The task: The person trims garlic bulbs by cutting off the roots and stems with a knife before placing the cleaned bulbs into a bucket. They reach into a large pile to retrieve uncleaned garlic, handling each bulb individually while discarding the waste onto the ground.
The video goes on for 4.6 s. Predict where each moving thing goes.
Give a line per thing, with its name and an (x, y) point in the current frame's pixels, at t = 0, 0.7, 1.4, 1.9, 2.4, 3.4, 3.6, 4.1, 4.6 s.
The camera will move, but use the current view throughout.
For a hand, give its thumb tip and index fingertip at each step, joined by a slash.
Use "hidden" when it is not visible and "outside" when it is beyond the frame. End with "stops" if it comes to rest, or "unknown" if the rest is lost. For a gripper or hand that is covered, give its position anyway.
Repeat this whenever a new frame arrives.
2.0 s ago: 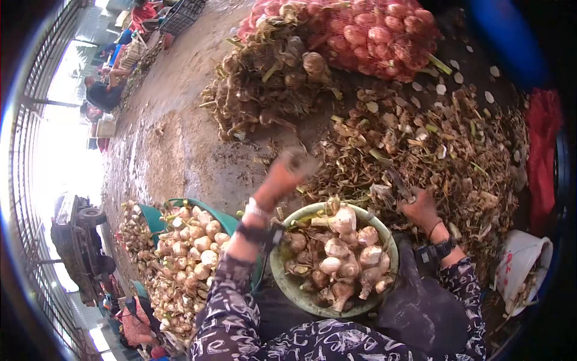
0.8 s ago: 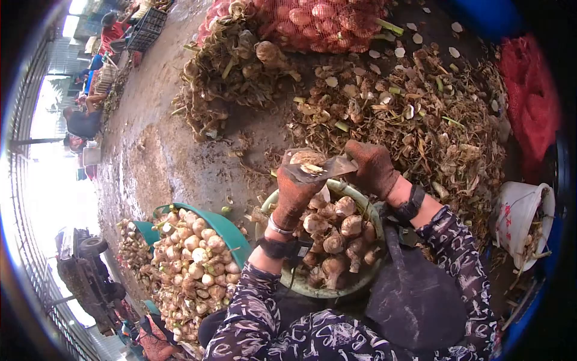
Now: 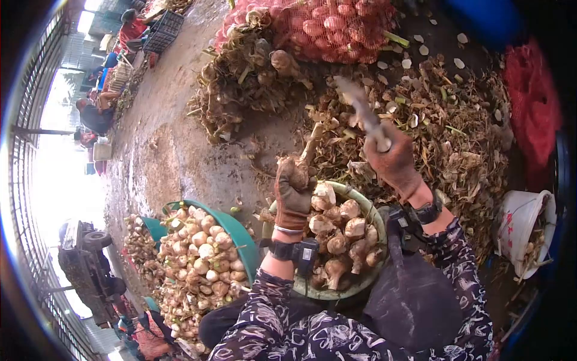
knife: (365, 113) (377, 159) (378, 150) (337, 164) (349, 169) (357, 155) (377, 160) (386, 159) (330, 154)
garlic bulb: (296, 173) (302, 260) (302, 260) (302, 260) (302, 260) (302, 260) (302, 260) hidden hidden
garlic bulb: hidden hidden (313, 124) (334, 148) (333, 162) (321, 159) (335, 241) (315, 260) hidden
left hand: (285, 162)/(295, 160) (276, 102)/(255, 98) (316, 131)/(307, 122) (345, 165)/(350, 148) (352, 181)/(351, 171) (312, 151)/(320, 162) (325, 236)/(333, 202) (294, 98)/(280, 100) (334, 163)/(338, 150)
right hand: (370, 143)/(375, 139) (386, 178)/(389, 173) (384, 170)/(386, 167) (361, 173)/(369, 162) (364, 169)/(375, 160) (365, 163)/(370, 158) (385, 181)/(387, 172) (393, 174)/(397, 172) (357, 161)/(364, 154)

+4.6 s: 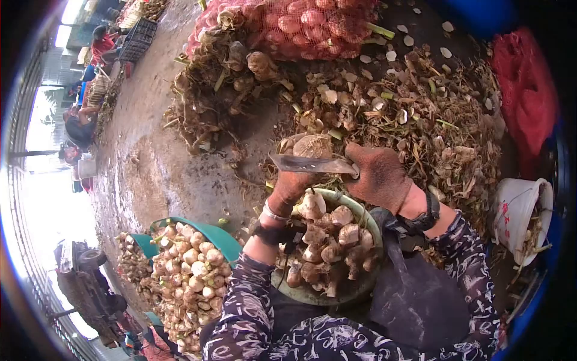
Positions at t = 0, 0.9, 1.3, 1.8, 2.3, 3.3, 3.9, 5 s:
knife: (317, 165) (375, 140) (386, 102) (360, 162) (365, 148) (331, 183) (373, 145) (373, 143)
garlic bulb: (312, 149) (303, 161) (285, 168) (300, 278) (300, 278) hidden hidden hidden
garlic bulb: hidden hidden hidden hidden (276, 113) (311, 172) (284, 164) (313, 251)
left hand: (322, 172)/(325, 158) (316, 178)/(308, 153) (268, 165)/(282, 159) (266, 136)/(257, 136) (278, 117)/(265, 104) (336, 193)/(330, 182) (284, 170)/(291, 157) (295, 111)/(287, 99)
right hand: (347, 170)/(355, 162) (387, 160)/(391, 154) (366, 136)/(372, 136) (370, 181)/(372, 167) (375, 171)/(377, 165) (347, 177)/(355, 165) (381, 168)/(386, 163) (383, 164)/(389, 163)

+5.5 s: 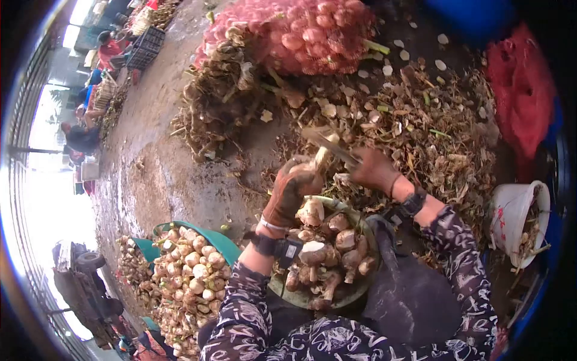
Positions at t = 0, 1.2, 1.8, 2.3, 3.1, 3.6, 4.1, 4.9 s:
knife: (334, 149) (327, 191) (381, 146) (380, 157) (345, 165) (379, 142) (373, 167) (369, 151)
garlic bulb: (304, 173) (320, 180) (322, 225) (341, 292) hidden hidden hidden hidden
garlic bulb: (294, 97) (294, 97) (294, 97) (292, 90) (331, 160) (305, 162) (326, 250) (329, 251)
left hand: (312, 180)/(315, 174) (337, 197)/(334, 187) (327, 249)/(340, 211) (302, 103)/(297, 85) (340, 171)/(338, 159) (310, 162)/(307, 150) (315, 233)/(327, 199) (302, 123)/(300, 119)
right hand: (354, 169)/(356, 163) (349, 185)/(356, 176) (392, 159)/(396, 151) (388, 173)/(393, 171) (361, 159)/(370, 155) (383, 166)/(391, 166) (385, 185)/(388, 180) (378, 170)/(384, 168)

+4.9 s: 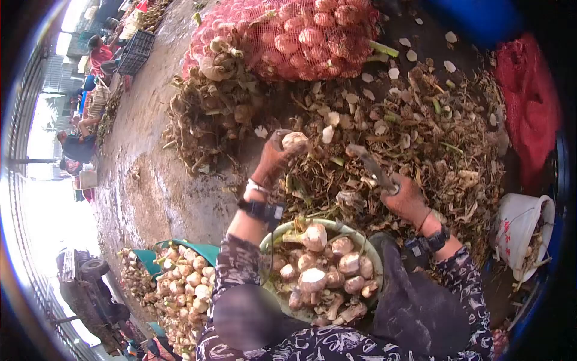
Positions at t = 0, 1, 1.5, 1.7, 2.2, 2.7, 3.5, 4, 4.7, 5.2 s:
knife: (375, 170) (388, 167) (359, 196) (368, 186) (368, 175) (316, 200) (344, 219) (376, 167) (370, 177) (373, 174)
garlic bulb: (294, 142) (308, 199) (324, 237) (371, 221) stops
garlic bulb: hidden hidden hidden hidden (273, 130) (311, 175) (329, 197) (306, 195) (320, 266) (320, 266)
left hand: (300, 141)/(298, 134) (326, 208)/(320, 191) (341, 257)/(342, 236) (284, 175)/(262, 147) (276, 136)/(266, 122) (326, 201)/(327, 183) (347, 221)/(331, 194) (289, 194)/(297, 185) (311, 248)/(313, 218) (280, 109)/(264, 110)
right hand: (386, 191)/(391, 189) (396, 188)/(401, 184) (374, 212)/(377, 206) (380, 207)/(385, 202) (378, 197)/(382, 191) (346, 201)/(353, 191) (368, 209)/(378, 209) (382, 190)/(391, 188) (383, 200)/(384, 189) (384, 193)/(388, 192)

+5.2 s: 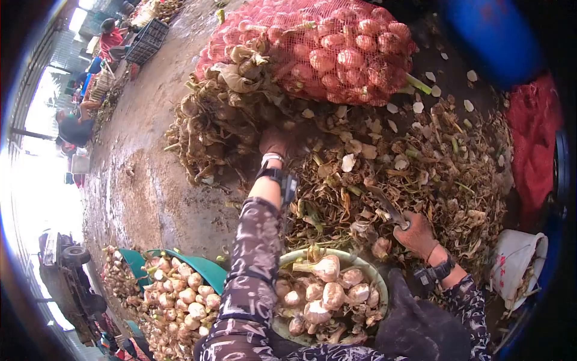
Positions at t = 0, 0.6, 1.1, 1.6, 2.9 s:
knife: (390, 208) (344, 239) (363, 239) (402, 200) (380, 221)
garlic bulb: hidden (333, 207) (337, 212) (312, 227) (332, 318)
left hand: (301, 128)/(282, 127) (358, 233)/(344, 202) (371, 248)/(364, 231) (320, 242)/(327, 221) (259, 180)/(257, 174)
right hand: (400, 227)/(403, 226) (373, 246)/(383, 235) (377, 230)/(391, 222) (406, 225)/(412, 223) (385, 241)/(390, 233)

